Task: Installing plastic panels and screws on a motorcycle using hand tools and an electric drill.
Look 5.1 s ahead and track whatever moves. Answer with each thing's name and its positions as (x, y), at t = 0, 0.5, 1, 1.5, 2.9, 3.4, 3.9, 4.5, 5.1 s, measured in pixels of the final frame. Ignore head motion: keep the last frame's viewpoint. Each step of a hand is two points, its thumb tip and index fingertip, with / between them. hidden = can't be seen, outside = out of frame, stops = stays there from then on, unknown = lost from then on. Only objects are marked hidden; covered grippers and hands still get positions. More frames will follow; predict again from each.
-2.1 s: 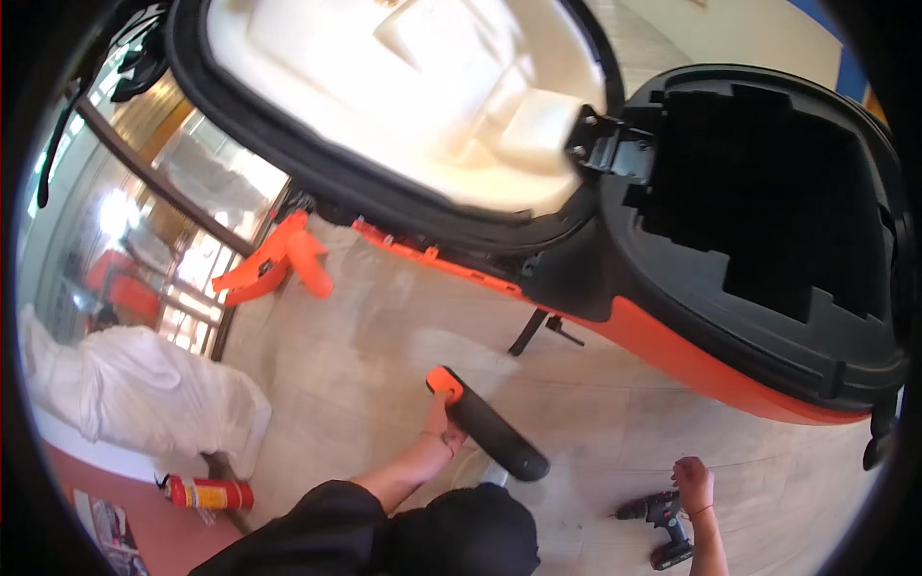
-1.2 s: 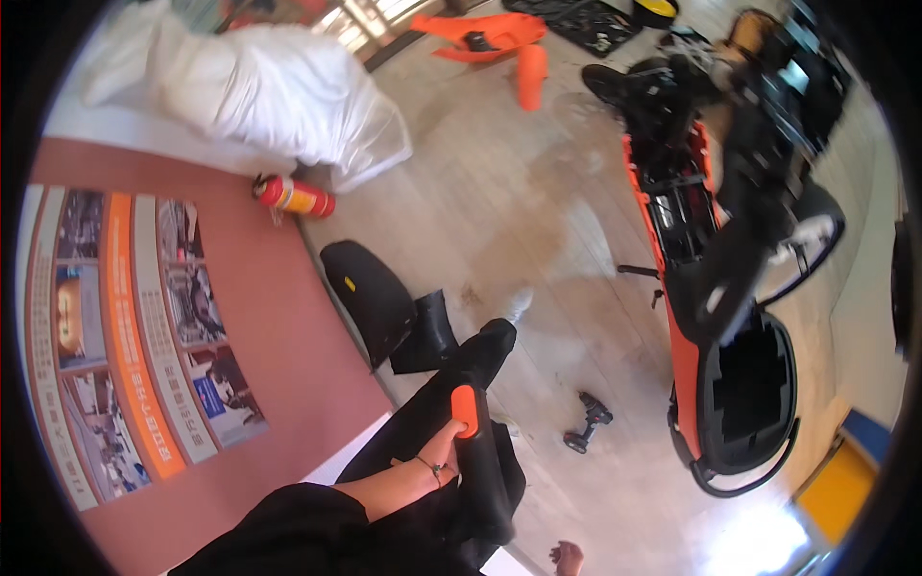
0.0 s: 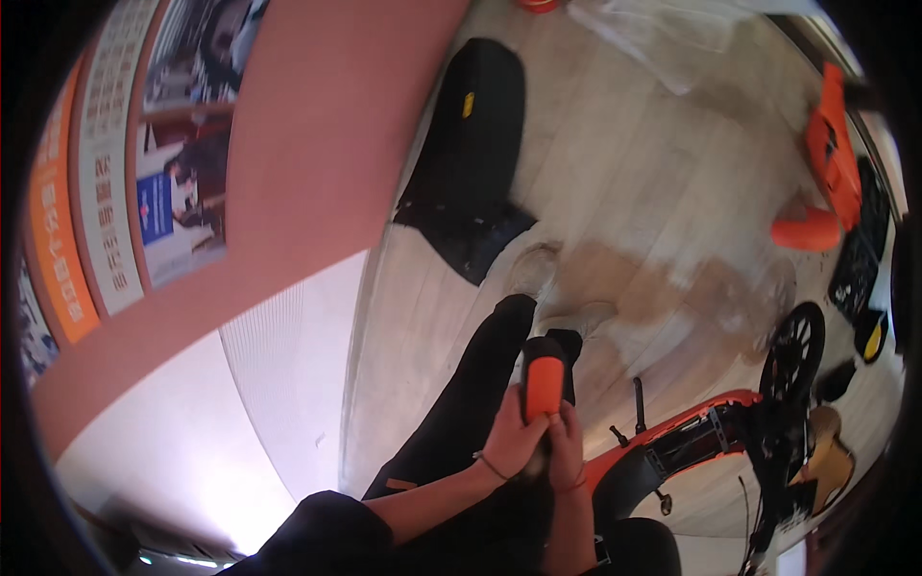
black fender with orange insert: (540, 406) (559, 399) (588, 369) (584, 373) (578, 403) (568, 403) (553, 415) (558, 422) (562, 391)
long black panel with yellow sticker: (468, 141) (468, 141) (474, 168) (540, 242) (510, 139) stops
square black plastic panel: (480, 238) (480, 238) (480, 238) (480, 238) (455, 226) (431, 276) (426, 277) (467, 216) (467, 216)
left hand: (543, 413)/(530, 387) (515, 344)/(512, 329) (475, 224)/(475, 220) (529, 343)/(534, 342) (455, 269)/(444, 271) (417, 332)/(421, 323) (408, 332)/(411, 325) (446, 259)/(449, 260) (526, 342)/(526, 352)
right hand: (546, 418)/(552, 398) (576, 385)/(558, 389) (609, 344)/(589, 358) (610, 350)/(590, 359) (602, 385)/(583, 392) (590, 383)/(574, 389) (576, 395)/(560, 399) (578, 411)/(562, 410) (582, 391)/(566, 382)

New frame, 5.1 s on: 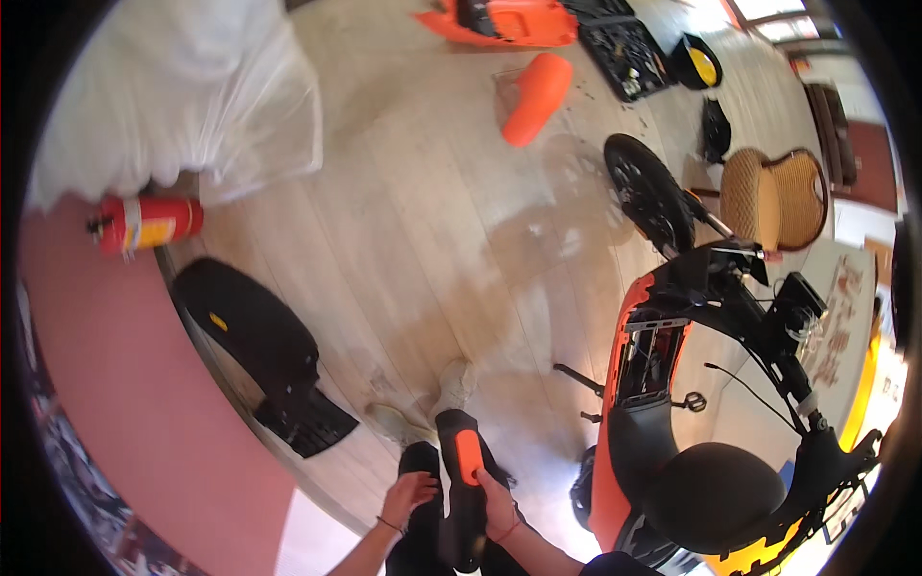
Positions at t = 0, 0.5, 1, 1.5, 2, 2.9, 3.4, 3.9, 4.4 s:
black fender with orange insert: (464, 487) (452, 389) (435, 218) (485, 119) (505, 152) (554, 157) (577, 196) (600, 239) (621, 284)
large orange front fairing: (504, 20) (504, 20) (504, 20) (504, 20) (485, 14) (549, 52) (501, 16) (478, 4) outside
left hand: (410, 475)/(424, 474) (438, 398)/(437, 387) (449, 208)/(437, 211) (475, 103)/(468, 117) (508, 133)/(493, 164) (563, 148)/(559, 174) (632, 194)/(631, 213) (616, 202)/(619, 222) (630, 265)/(617, 303)
right hand: (478, 472)/(463, 475) (466, 381)/(455, 388) (449, 214)/(443, 233) (493, 80)/(486, 94) (461, 55)/(461, 59) (616, 108)/(607, 114) (551, 68)/(544, 69) (460, 53)/(458, 52) (556, 112)/(556, 111)

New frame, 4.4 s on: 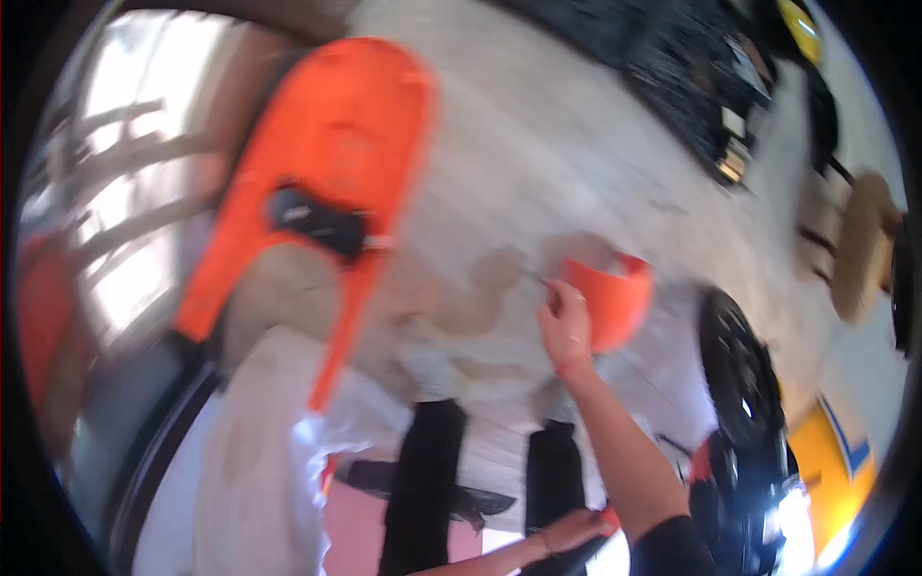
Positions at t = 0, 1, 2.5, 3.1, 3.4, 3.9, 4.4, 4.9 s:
black fender with orange insert: (602, 530) (586, 518) (617, 420) (604, 415) (607, 419) (619, 424) (618, 430) (627, 430)
small curved orange fender: (608, 300) (643, 327) (437, 242) stops
left hand: (608, 526)/(605, 530) (598, 506)/(591, 508) (615, 408)/(606, 394) (604, 402)/(595, 392) (605, 405)/(594, 398) (616, 409)/(604, 396) (615, 414)/(600, 403) (624, 415)/(612, 406)
right hand: (547, 305)/(550, 286) (660, 337)/(675, 333) (633, 315)/(630, 310) (643, 272)/(649, 262) (638, 270)/(640, 262) (632, 264)/(637, 261) (645, 264)/(651, 263) (629, 270)/(641, 268)

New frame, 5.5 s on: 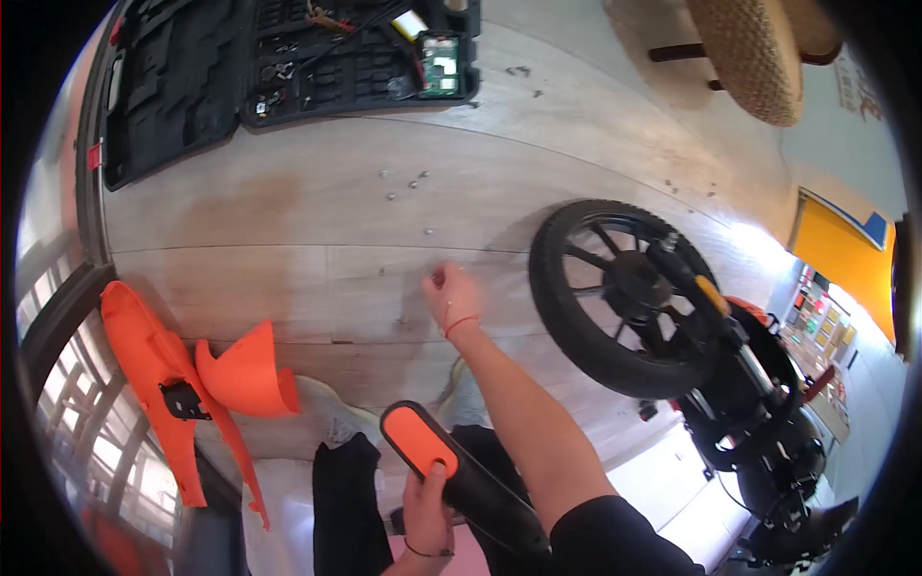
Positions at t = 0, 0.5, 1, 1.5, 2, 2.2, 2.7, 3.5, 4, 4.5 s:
black fender with orange insert: (460, 477) (380, 510) (560, 460) (489, 399) (534, 395) (514, 402) (470, 394) (489, 348) (526, 339) (560, 303)
left hand: (435, 464)/(438, 450) (316, 486)/(339, 465) (518, 432)/(502, 401) (475, 350)/(456, 341) (531, 324)/(498, 316) (492, 343)/(480, 350) (433, 317)/(439, 331) (465, 291)/(457, 286) (517, 314)/(512, 323) (571, 259)/(555, 280)
right hand: (426, 278)/(437, 275) (473, 348)/(486, 347) (461, 272)/(456, 265) (472, 182)/(462, 182) (465, 189)/(455, 181) (491, 253)/(478, 245) (521, 390)/(511, 385) (624, 349)/(613, 337) (528, 392)/(520, 380) (560, 513)/(556, 501)

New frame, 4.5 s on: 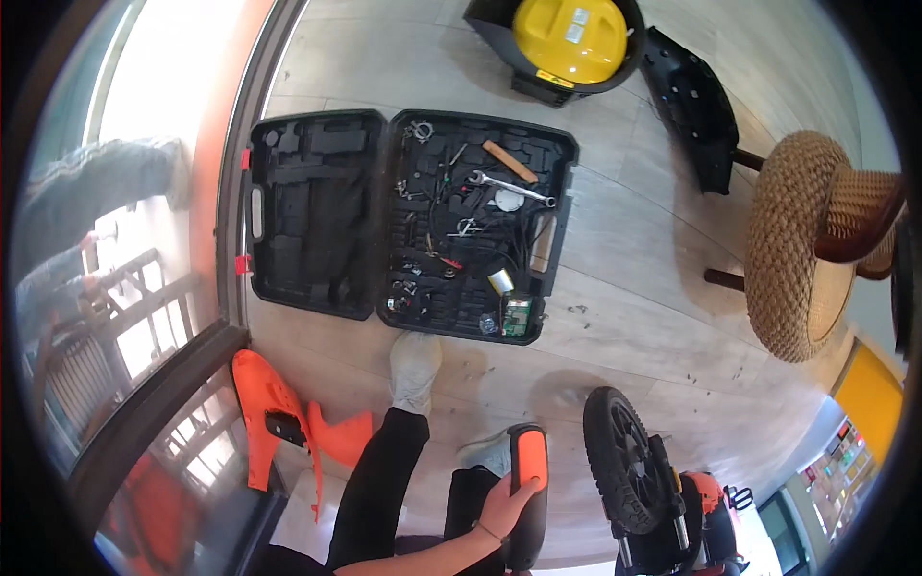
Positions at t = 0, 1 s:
right hand: (506, 575)/(510, 569) outside

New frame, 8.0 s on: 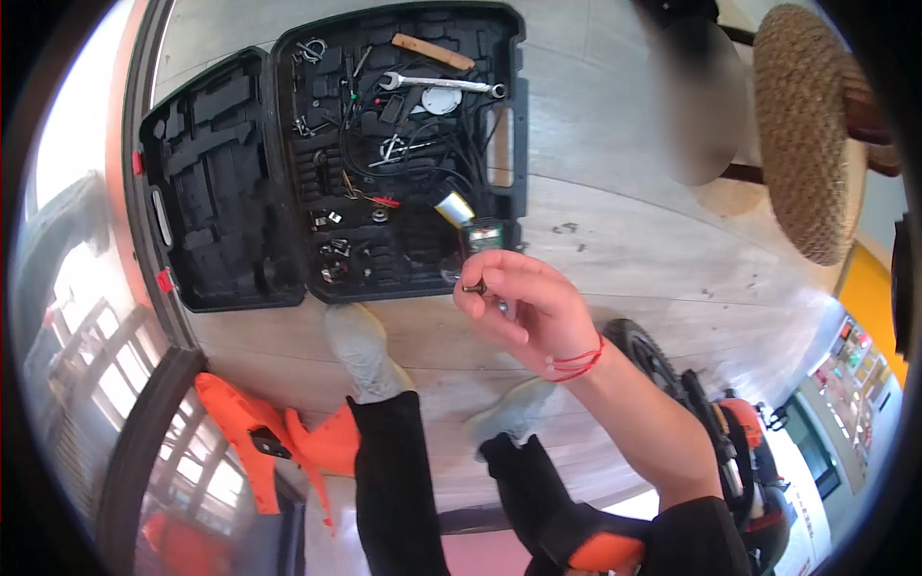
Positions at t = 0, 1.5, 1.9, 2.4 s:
black fender with orange insert: hidden outside outside (455, 523)
small metal screws: (487, 295) outside outside hidden
right hand: (499, 275)/(468, 281) outside outside (483, 447)/(483, 436)

